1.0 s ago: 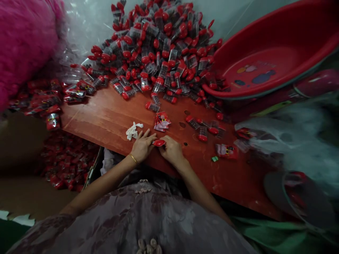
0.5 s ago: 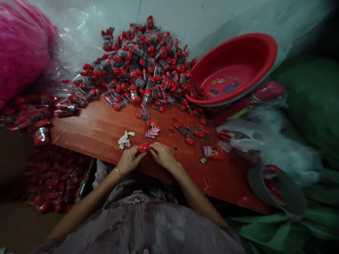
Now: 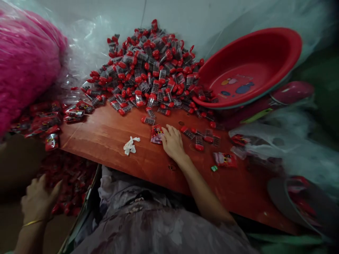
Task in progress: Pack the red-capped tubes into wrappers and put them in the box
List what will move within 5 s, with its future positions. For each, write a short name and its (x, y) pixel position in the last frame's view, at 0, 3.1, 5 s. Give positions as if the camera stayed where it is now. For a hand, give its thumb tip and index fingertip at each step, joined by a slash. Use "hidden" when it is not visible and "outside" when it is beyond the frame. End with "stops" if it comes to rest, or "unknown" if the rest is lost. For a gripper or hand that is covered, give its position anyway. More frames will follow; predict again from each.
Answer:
red printed wrapper: (157, 133) hidden (122, 150)

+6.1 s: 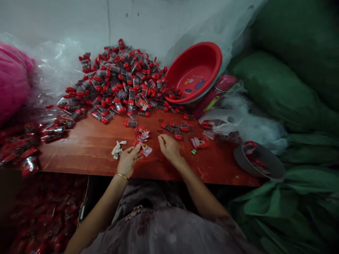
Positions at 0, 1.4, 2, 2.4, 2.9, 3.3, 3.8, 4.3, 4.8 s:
red printed wrapper: (144, 148) (148, 142) (145, 138) (145, 138) (146, 140) (146, 138) (145, 136) (147, 136) (141, 139)
red-capped tube: hidden (158, 152) (152, 150) (150, 147) (150, 148) (150, 146) (150, 144) (150, 142) (145, 143)
left hand: (142, 144)/(139, 149) (145, 137)/(144, 139) (149, 141)/(148, 141) (148, 140)/(148, 142) (154, 144)/(153, 149) (153, 141)/(153, 147) (153, 138)/(154, 140) (150, 139)/(153, 148) (149, 138)/(151, 144)
right hand: (160, 138)/(158, 139) (162, 149)/(160, 156) (156, 148)/(152, 152) (155, 146)/(150, 148) (154, 146)/(150, 152) (154, 144)/(150, 149) (151, 149)/(150, 152) (152, 147)/(150, 151) (146, 148)/(149, 153)

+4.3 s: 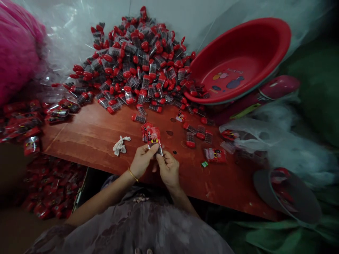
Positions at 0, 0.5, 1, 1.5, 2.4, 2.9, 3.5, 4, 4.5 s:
red printed wrapper: (154, 139) (146, 141) hidden hidden hidden hidden hidden hidden hidden
red printed wrapper: (181, 118) (181, 118) (180, 115) (175, 123) (159, 147) (161, 146) (155, 146) (157, 148) (151, 147)
red-capped tube: (191, 139) (191, 139) (191, 139) (191, 139) (191, 139) (191, 139) (184, 146) (170, 164) (163, 157)
right hand: (157, 154)/(155, 156) (151, 153)/(153, 158) (175, 117)/(178, 116) (165, 130)/(161, 126) (161, 149)/(158, 156) (170, 145)/(164, 152) (186, 148)/(184, 139) (171, 170)/(172, 160) (163, 162)/(164, 154)

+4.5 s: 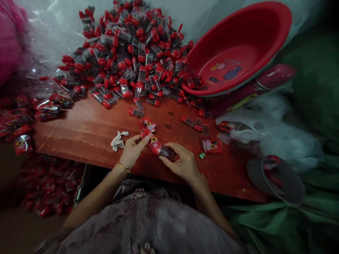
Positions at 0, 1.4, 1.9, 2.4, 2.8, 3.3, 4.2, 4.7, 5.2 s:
red printed wrapper: (151, 140) (168, 135) hidden hidden hidden hidden hidden hidden hidden
red-capped tube: (162, 150) (156, 140) hidden hidden hidden hidden hidden hidden hidden
red printed wrapper: hidden hidden (147, 127) (147, 127) (145, 129) (143, 129) (148, 135) (147, 131) (149, 132)
red-capped tube: (188, 121) (188, 121) (188, 121) (188, 121) (188, 121) (188, 121) (188, 121) (181, 130) (172, 143)
left hand: (153, 138)/(152, 138) (157, 141)/(157, 144) unknown
right hand: (163, 155)/(164, 147) (155, 142)/(156, 145) (156, 129)/(156, 129) (150, 125)/(152, 123) (147, 129)/(144, 125) (147, 129)/(143, 125) (154, 134)/(152, 142) (176, 123)/(174, 120) (169, 144)/(167, 141)

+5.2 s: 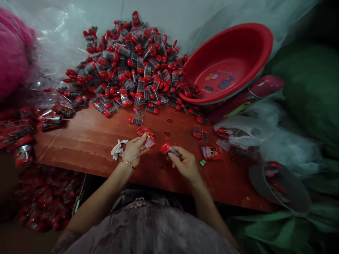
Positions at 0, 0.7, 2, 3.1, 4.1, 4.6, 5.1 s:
red printed wrapper: (148, 140) (148, 143) (147, 137) (150, 137) (163, 154) (162, 155) (161, 150)
red-capped tube: (171, 150) (159, 154) (155, 147) (154, 146) (165, 156) (163, 156) (163, 153)
left hand: (149, 133)/(147, 139) (152, 143)/(151, 143) (155, 143)/(157, 143) (151, 144)/(154, 149) (160, 161)/(162, 153) (158, 161)/(160, 152) (159, 161)/(158, 148)
right hand: (168, 152)/(166, 149) (155, 157)/(153, 157) (156, 152)/(153, 153) (156, 152)/(152, 152) (165, 157)/(163, 157) (158, 160)/(157, 156) (157, 158)/(157, 157)

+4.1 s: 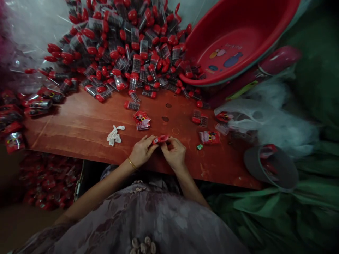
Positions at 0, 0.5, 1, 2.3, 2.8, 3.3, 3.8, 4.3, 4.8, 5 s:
red printed wrapper: (160, 140) (159, 140) (159, 136) (152, 134) (152, 132) (155, 135) (155, 135) (155, 137) (157, 133) (157, 131)
red-capped tube: (163, 141) (160, 142) (160, 139) (152, 142) (152, 141) (156, 137) (156, 138) (155, 140) (153, 142) (152, 141)
left hand: (157, 145)/(159, 138) (155, 146)/(158, 138) (156, 145)/(155, 133) (152, 135)/(147, 143) (154, 137)/(149, 143) (155, 141)/(156, 135) (155, 142)/(154, 139) (155, 143)/(155, 141) (157, 143)/(156, 145) (157, 142)/(154, 146)
right hand: (162, 141)/(161, 142) (155, 145)/(154, 141) (155, 143)/(155, 142) (157, 141)/(155, 139) (157, 139)/(155, 139) (159, 139)/(155, 136) (157, 141)/(155, 140) (160, 140)/(156, 139) (164, 134)/(159, 138) (163, 131)/(159, 137)

